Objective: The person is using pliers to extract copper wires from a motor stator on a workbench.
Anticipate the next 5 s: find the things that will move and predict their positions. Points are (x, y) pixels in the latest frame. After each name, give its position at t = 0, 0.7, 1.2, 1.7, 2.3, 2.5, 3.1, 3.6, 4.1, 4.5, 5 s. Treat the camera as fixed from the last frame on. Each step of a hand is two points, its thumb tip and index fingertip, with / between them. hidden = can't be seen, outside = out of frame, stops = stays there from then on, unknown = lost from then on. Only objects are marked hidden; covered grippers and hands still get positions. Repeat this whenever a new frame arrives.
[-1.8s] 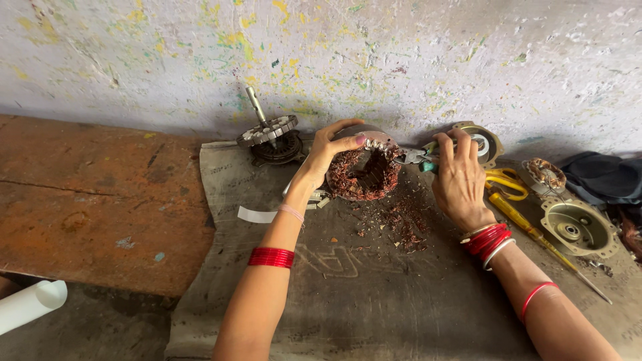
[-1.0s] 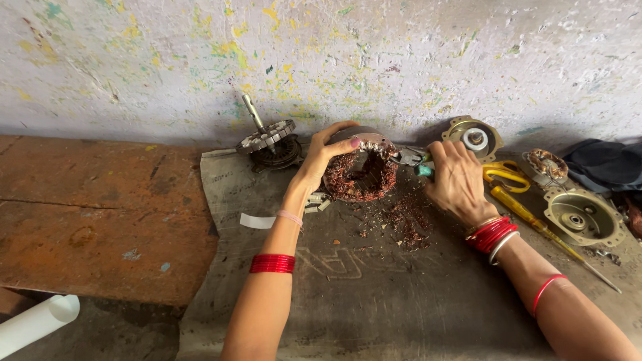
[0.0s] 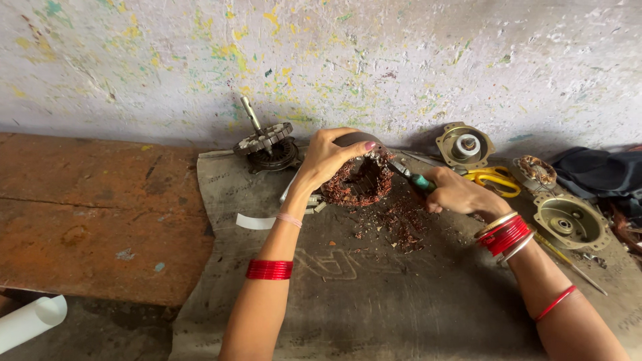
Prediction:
green-handled pliers: (419, 180) (418, 202) (411, 204) (416, 189) (417, 172) (421, 167) (432, 163) (423, 164) (423, 164) (421, 169) (423, 173)
left hand: (370, 149)/(366, 143) (364, 160)/(367, 149) (353, 154)/(359, 144) (358, 150)/(360, 141) (362, 142)/(356, 138) (364, 139)/(358, 136) (364, 141)/(359, 136) (363, 140)/(358, 135) (364, 141)/(359, 136) (366, 143)/(359, 136) (365, 149)/(363, 138)
right hand: (429, 201)/(423, 198) (432, 230)/(425, 228) (427, 229)/(415, 228) (408, 208)/(413, 197) (419, 202)/(423, 170) (415, 179)/(428, 153) (430, 167)/(441, 147) (415, 172)/(431, 149) (425, 176)/(433, 153) (420, 179)/(434, 169) (420, 189)/(428, 186)

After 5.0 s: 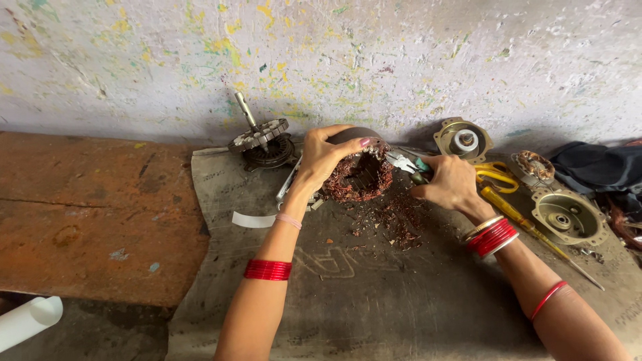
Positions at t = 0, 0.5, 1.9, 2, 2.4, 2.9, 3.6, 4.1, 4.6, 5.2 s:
green-handled pliers: (420, 170) (422, 189) (422, 171) (421, 172) (420, 174) (422, 171) (424, 165) (419, 175) (423, 176) (421, 166)
left hand: (362, 146)/(360, 134) (364, 153)/(363, 139) (362, 140)/(357, 134) (362, 141)/(356, 133) (361, 147)/(358, 133) (362, 141)/(349, 122) (361, 142)/(344, 121) (361, 144)/(346, 121) stops
right hand: (417, 186)/(425, 183) (426, 210)/(431, 203) (425, 180)/(423, 168) (425, 180)/(423, 171) (434, 172)/(424, 166) (415, 187)/(422, 151) (425, 180)/(433, 149) (411, 183)/(414, 162) (420, 187)/(410, 184) (427, 179)/(421, 151)

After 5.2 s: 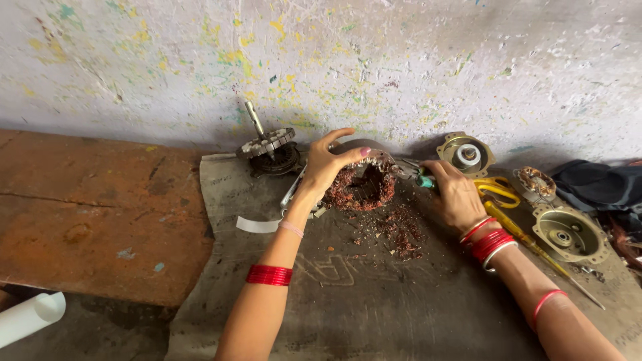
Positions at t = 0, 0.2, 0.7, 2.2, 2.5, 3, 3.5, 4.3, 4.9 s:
green-handled pliers: (425, 175) (424, 176) (424, 175) (441, 182) (444, 181) (440, 173) (434, 174) (431, 178) (424, 187)
left hand: (369, 153)/(355, 132) (367, 151)/(355, 133) (366, 151)/(358, 136) (366, 155)/(359, 134) (365, 155)/(359, 135) (369, 157)/(363, 137) (383, 170)/(374, 138) (383, 172)/(375, 140) (374, 165)/(366, 130)
right hand: (431, 188)/(426, 160) (426, 193)/(421, 155) (430, 192)/(428, 164) (455, 173)/(441, 143) (453, 166)/(456, 137) (459, 181)/(452, 131) (447, 186)/(441, 135) (445, 185)/(441, 155) (437, 196)/(418, 179)

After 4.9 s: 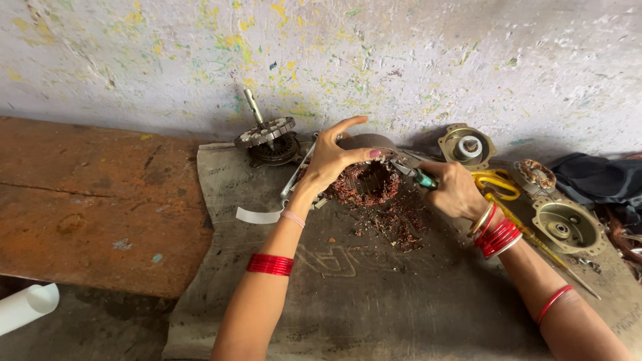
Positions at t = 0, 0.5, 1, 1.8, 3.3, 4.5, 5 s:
green-handled pliers: (424, 179) (420, 184) (427, 164) (427, 161) (418, 176) (445, 160) (438, 164)
left hand: (375, 157)/(367, 122) (373, 154)/(360, 117) (368, 146)/(356, 122) (370, 150)/(360, 124) stops
right hand: (437, 189)/(418, 172) (426, 201)/(418, 169) (453, 181)/(438, 137) (451, 180)/(439, 126) (430, 200)/(412, 173) (462, 161)/(451, 143) (463, 171)/(451, 128)

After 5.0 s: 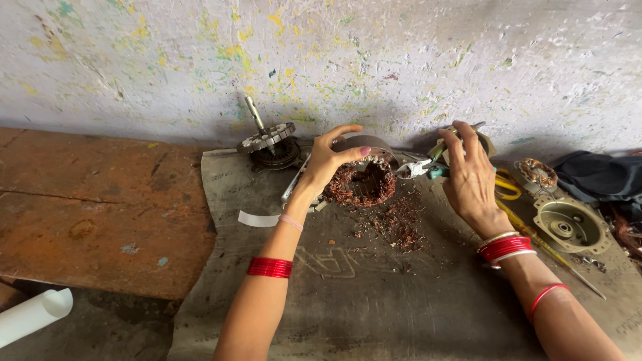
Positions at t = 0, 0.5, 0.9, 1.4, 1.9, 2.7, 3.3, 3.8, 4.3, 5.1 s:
green-handled pliers: (434, 165) (439, 167) (436, 167) (436, 165) (436, 165) (433, 156) (416, 144) (414, 152) (417, 151) (418, 177)
left hand: (366, 155)/(361, 133) (371, 158)/(364, 131) (374, 161)/(370, 134) (380, 167)/(374, 137) (380, 167)/(374, 138) (373, 164)/(371, 138) (365, 153)/(365, 134) (369, 159)/(367, 136) (368, 158)/(366, 136) (363, 161)/(362, 139)
right hand: (460, 172)/(445, 130) (461, 153)/(446, 122) (460, 170)/(448, 128) (459, 163)/(449, 123) (458, 172)/(450, 123) (457, 134)/(439, 112) (448, 126)/(411, 101) (432, 127)/(406, 114) (426, 132)/(418, 122) (430, 200)/(419, 195)

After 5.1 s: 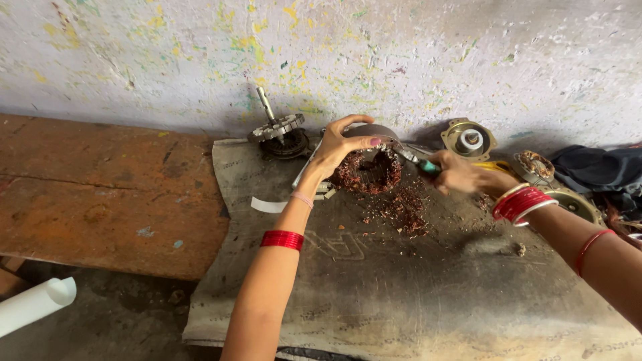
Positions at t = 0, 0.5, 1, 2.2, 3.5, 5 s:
green-handled pliers: (425, 164) (444, 155) (437, 143) (433, 130) (421, 130) (428, 167)
right hand: (436, 187)/(426, 182) (441, 158)/(447, 163) (456, 139)/(443, 111) (461, 110)/(430, 91) (443, 114)/(414, 101) (436, 190)/(417, 181)

